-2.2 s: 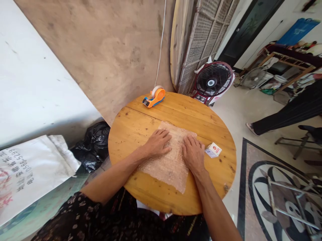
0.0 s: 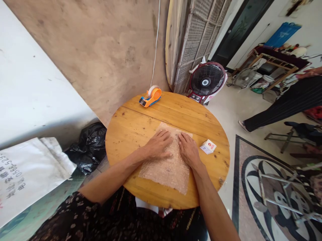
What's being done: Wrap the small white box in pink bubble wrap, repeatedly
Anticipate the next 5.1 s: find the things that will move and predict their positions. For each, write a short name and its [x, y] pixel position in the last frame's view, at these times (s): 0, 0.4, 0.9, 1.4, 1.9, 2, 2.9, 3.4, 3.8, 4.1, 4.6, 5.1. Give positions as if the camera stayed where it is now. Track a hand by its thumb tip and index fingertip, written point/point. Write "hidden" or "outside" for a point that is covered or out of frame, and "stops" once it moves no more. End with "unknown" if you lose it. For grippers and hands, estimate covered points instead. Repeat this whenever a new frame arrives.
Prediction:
left hand: [172, 156]/[173, 141] [173, 162]/[177, 147] [172, 163]/[177, 147] [171, 163]/[175, 147] [171, 162]/[175, 147] [171, 163]/[175, 147] [170, 160]/[174, 147] [171, 163]/[176, 146] [170, 162]/[178, 143] [170, 161]/[174, 139] [161, 169]/[166, 147] [159, 165]/[162, 156]
right hand: [181, 142]/[178, 135] [180, 142]/[178, 135] [182, 153]/[181, 144] [192, 164]/[189, 154] [174, 173]/[172, 162] [177, 177]/[174, 165] [170, 165]/[164, 157] [175, 147]/[174, 138] [172, 149]/[174, 137] [169, 149]/[174, 137] stops

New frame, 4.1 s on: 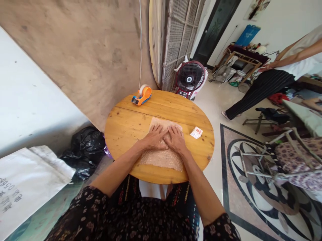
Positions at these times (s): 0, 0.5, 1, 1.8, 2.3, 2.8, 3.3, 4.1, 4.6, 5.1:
pink bubble wrap sheet: [164, 146] [164, 147] [164, 148] [164, 146] [168, 144] [166, 144] [163, 148] [162, 146] [162, 146] [162, 140]
small white box with red logo: [196, 133] [196, 133] [196, 133] [196, 133] [196, 133] [191, 140] [164, 143] [164, 140] stops
left hand: [167, 148]/[168, 129] [160, 155]/[162, 137] [158, 150]/[160, 142] [166, 147]/[166, 130] [165, 147]/[167, 132] [165, 148]/[166, 131] [163, 147]/[165, 132] [157, 143]/[165, 133] [162, 143]/[166, 132] [162, 143]/[164, 138]
right hand: [165, 138]/[168, 128] [164, 137]/[168, 128] [164, 137]/[168, 128] [168, 137]/[171, 128] [190, 134]/[194, 124] [184, 148]/[182, 133] [164, 147]/[161, 137] [163, 143]/[162, 132] [163, 143]/[162, 131] [165, 166]/[165, 153]

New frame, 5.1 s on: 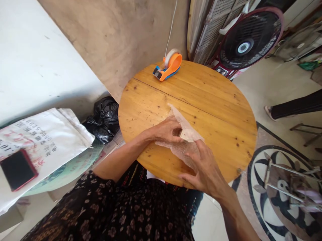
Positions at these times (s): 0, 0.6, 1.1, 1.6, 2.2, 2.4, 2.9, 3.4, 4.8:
pink bubble wrap sheet: [184, 137] [186, 129] [188, 128] [191, 131] [191, 130] [190, 129] [189, 132] [184, 130] [186, 126]
left hand: [184, 141]/[187, 134] [186, 132]/[191, 132] [186, 136]/[187, 129] [182, 133]/[183, 132] [183, 132]/[179, 131] [184, 132]/[180, 132] [182, 131]/[175, 132] [173, 131]/[165, 131] [179, 129]/[179, 128]
right hand: [181, 171]/[185, 155] [194, 140]/[192, 140] [194, 134]/[194, 137] [194, 134]/[193, 138] [194, 135]/[193, 131] [195, 136]/[188, 133] [187, 142]/[187, 138] stops

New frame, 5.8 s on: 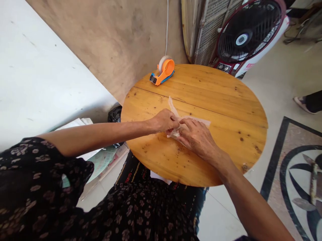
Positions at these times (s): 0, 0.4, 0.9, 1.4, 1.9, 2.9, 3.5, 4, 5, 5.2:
pink bubble wrap sheet: [179, 123] [180, 123] [182, 124] [185, 127] [189, 130] [190, 134] [191, 135] [186, 126] [185, 117] [183, 123]
left hand: [177, 125]/[175, 127] [176, 126]/[175, 132] [172, 129]/[174, 134] [177, 132]/[177, 132] [176, 132]/[180, 132] [176, 133]/[180, 135] [177, 134]/[184, 137] [176, 132]/[189, 128] [176, 133]/[183, 128] [177, 134]/[181, 133]
right hand: [178, 136]/[178, 133] [178, 137]/[179, 132] [179, 136]/[180, 133] [180, 136]/[183, 132] [199, 134]/[199, 130] [194, 137]/[197, 146] [193, 135]/[199, 138] [187, 123]/[192, 126] [186, 131]/[188, 114] [189, 132]/[189, 119]

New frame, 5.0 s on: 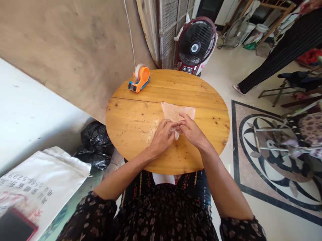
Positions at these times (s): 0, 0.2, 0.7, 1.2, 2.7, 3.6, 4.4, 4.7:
left hand: [173, 132]/[177, 126] [173, 132]/[176, 131] stops
right hand: [180, 127]/[177, 113] [183, 128]/[180, 117] [187, 124]/[180, 118] [175, 107]/[174, 106] [187, 96]/[187, 96] [186, 111]/[183, 115] [181, 112]/[186, 108] [181, 113]/[185, 111]

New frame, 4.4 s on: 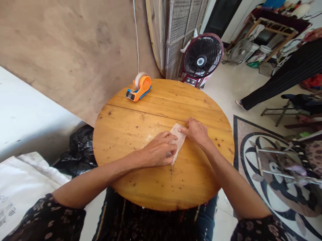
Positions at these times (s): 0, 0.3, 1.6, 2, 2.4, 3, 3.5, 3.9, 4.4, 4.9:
pink bubble wrap sheet: [178, 139] [177, 139] [174, 139] [172, 146] [168, 154] [167, 156] [163, 156] [168, 162] stops
left hand: [172, 156]/[172, 156] [171, 156]/[172, 156] [170, 156]/[171, 157] [170, 156]/[171, 155] [169, 157]/[172, 155] [165, 161]/[168, 158] [164, 160]/[163, 144] [163, 162]/[166, 158] [163, 163]/[166, 161] [170, 165]/[166, 161]
right hand: [180, 129]/[186, 125] [180, 130]/[184, 128] [178, 128]/[172, 121] [176, 135]/[167, 126] [172, 150]/[160, 141] [171, 157]/[160, 145] [168, 162]/[160, 143] [170, 180]/[166, 163] [176, 181]/[166, 166] [176, 182]/[171, 169]

